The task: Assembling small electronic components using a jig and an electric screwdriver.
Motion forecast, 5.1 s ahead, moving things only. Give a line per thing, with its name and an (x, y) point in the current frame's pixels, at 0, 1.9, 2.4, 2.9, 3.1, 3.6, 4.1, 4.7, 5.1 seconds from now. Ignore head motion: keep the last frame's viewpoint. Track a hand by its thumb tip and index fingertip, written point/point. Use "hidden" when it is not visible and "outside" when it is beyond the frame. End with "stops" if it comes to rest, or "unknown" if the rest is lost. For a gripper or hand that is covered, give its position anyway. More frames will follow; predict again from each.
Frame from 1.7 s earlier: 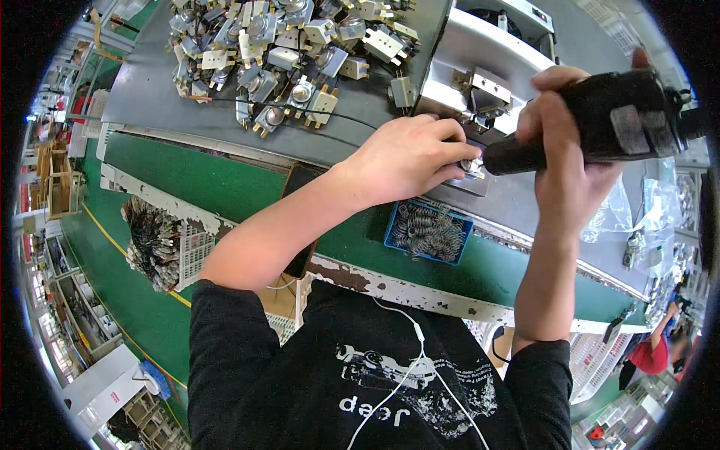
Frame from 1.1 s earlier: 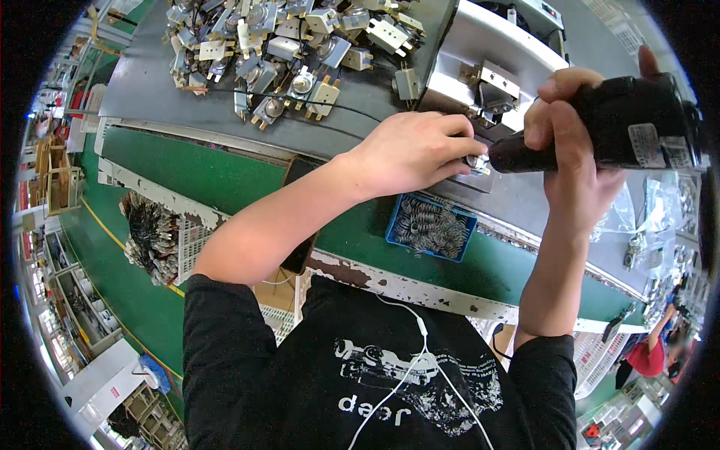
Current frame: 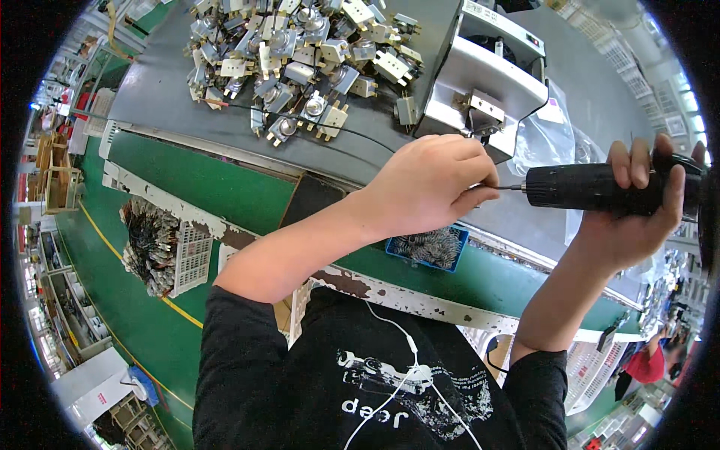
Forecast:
black electric screwdriver: (613, 188) (587, 97) stops
metal thermostat switch: hidden hidden hidden hidden hidden (411, 121) (537, 229) (480, 188) (457, 172)
left hand: (488, 200)/(484, 181) (49, 312)/(46, 280) unknown
right hand: (681, 186)/(676, 129) (629, 301)/(639, 310) (665, 251)/(679, 263) (666, 234)/(686, 243) (542, 205)/(548, 211) (445, 180)/(444, 131) (515, 244)/(515, 179) (471, 214)/(478, 174) (467, 190)/(470, 164)

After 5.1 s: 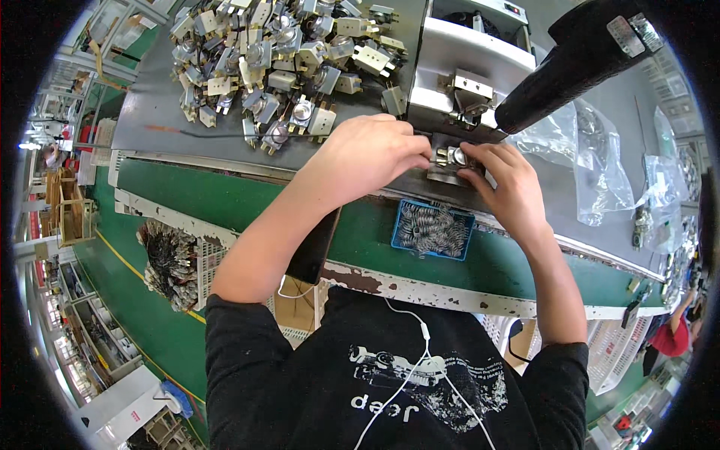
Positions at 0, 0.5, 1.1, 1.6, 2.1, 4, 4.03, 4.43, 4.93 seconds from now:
black electric screwdriver: (574, 65) (574, 65) (573, 72) (592, 110) (590, 107) (564, 102) (565, 102) (570, 104) (605, 151)
metal thermostat switch: (454, 157) (453, 159) (461, 161) (464, 163) stops
left hand: (418, 166)/(416, 156) (419, 162)/(420, 148) (442, 170)/(461, 150) (450, 173)/(465, 156) (451, 172)/(462, 158) (450, 173)/(466, 158) (450, 173)/(466, 158) (449, 174)/(465, 159) (469, 148)/(465, 141)
right hand: (467, 174)/(466, 147) (468, 176)/(466, 150) (551, 35)/(589, 8) (669, 164)/(581, 31) (687, 198)/(593, 25) (508, 96)/(570, 27) (507, 94)/(566, 28) (521, 107)/(574, 16) (649, 119)/(608, 66)

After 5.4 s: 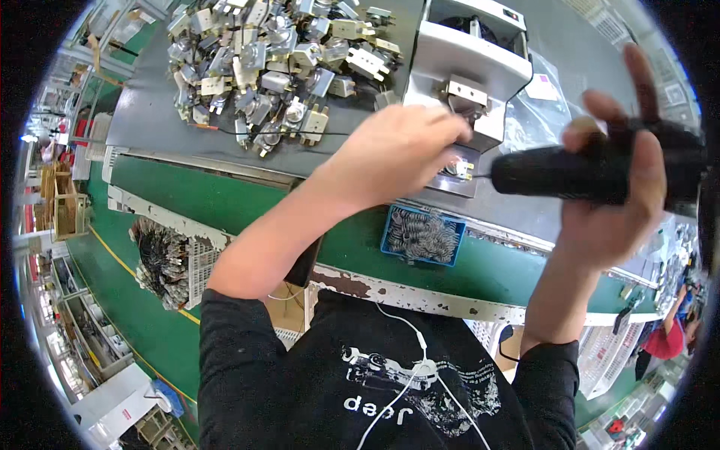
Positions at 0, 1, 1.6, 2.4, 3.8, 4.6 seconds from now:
black electric screwdriver: (594, 171) (527, 80) (526, 86) (557, 111) (584, 62) (584, 62)
round metal diaphragm with capillary wire: hidden hidden hidden hidden (420, 168) (393, 156)
left hand: (458, 154)/(455, 135) (439, 177)/(439, 156) (439, 181)/(442, 156) (445, 179)/(441, 157) (403, 184)/(419, 156) (382, 153)/(385, 148)
right hand: (621, 139)/(612, 57) (470, 79)/(489, 33) (453, 102)/outside (515, 97)/(564, 23) (635, 226)/(636, 226) (490, 180)/(485, 160)

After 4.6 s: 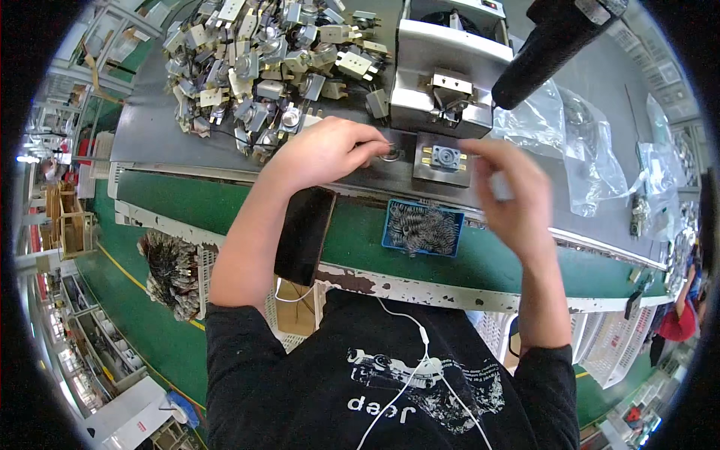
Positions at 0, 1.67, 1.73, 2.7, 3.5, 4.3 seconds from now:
metal thermostat switch: hidden hidden hidden hidden (331, 136) (387, 192)
clear plastic bag of parts: (591, 152) (591, 152) (591, 152) (591, 152) (589, 147) (597, 109)
left hand: (379, 149)/(383, 145) (319, 140)/(329, 119) (311, 138)/(315, 119) (284, 67)/(285, 34) (333, 162)/(332, 116) (382, 206)/(392, 159)
right hand: (487, 168)/(479, 148) (638, 211)/(641, 207) (638, 212)/(645, 211) (614, 153)/(625, 139) (591, 157)/(609, 147) (580, 117)/(583, 96)

